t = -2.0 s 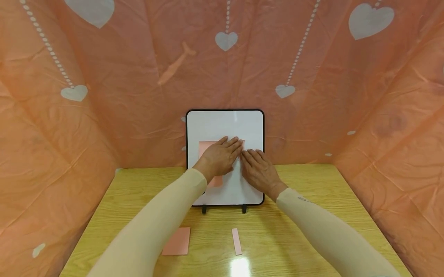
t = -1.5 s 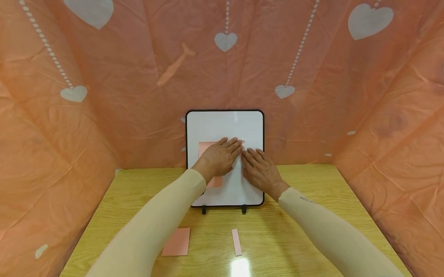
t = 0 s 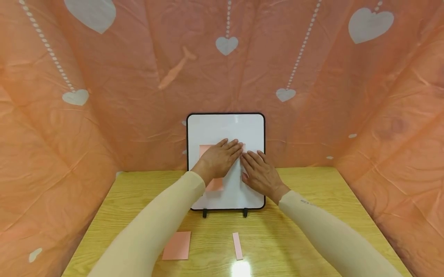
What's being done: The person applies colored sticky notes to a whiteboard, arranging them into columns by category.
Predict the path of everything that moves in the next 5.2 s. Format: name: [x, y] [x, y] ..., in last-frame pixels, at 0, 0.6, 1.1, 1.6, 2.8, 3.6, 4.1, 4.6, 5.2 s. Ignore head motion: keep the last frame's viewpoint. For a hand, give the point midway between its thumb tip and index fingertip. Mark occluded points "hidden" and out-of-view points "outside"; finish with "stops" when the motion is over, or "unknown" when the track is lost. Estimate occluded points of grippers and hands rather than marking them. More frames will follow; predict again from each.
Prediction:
right hand: [240, 164] [238, 166] [238, 167] [238, 168] [238, 169] [238, 170] [238, 170] [238, 179] [249, 208]

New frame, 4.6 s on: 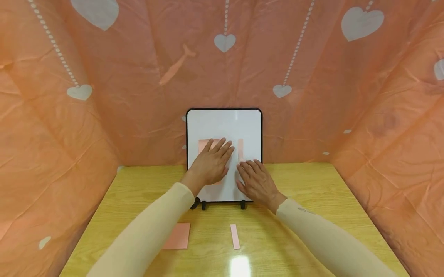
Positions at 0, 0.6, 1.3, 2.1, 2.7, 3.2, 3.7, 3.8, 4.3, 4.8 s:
left hand: [228, 158] [218, 195] [225, 240] [230, 245] unknown
right hand: [235, 173] [246, 201] [242, 231] [235, 243] [236, 245] [236, 246] [234, 241] [234, 241] [235, 235] [235, 232]

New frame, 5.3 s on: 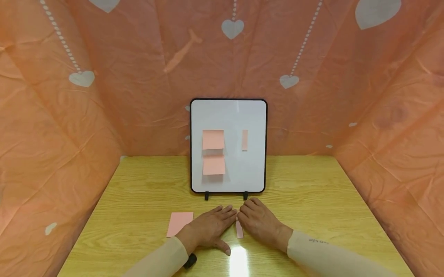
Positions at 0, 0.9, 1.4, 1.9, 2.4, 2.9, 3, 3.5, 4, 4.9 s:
narrow pink sticky note: [238, 216] [236, 218] [236, 218] [235, 215] [235, 212] [238, 194] [242, 191] [247, 167] [246, 161] [246, 162]
left hand: [233, 234] [227, 231] [232, 246] [233, 250] stops
right hand: [237, 218] [237, 222] [235, 220] [236, 214] [237, 208] [239, 195] [240, 190] [247, 169] [246, 162] [245, 162]

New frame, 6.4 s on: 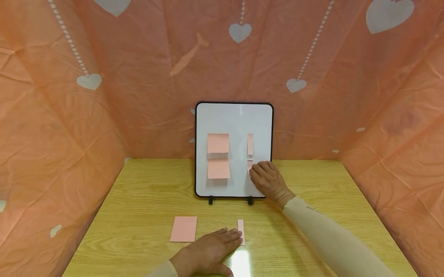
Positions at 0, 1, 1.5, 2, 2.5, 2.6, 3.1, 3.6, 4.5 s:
left hand: [236, 259] [237, 258] [237, 258] [239, 249] [239, 203] [240, 190] [245, 173] stops
right hand: [249, 171] [248, 175] [247, 179] [246, 181] stops

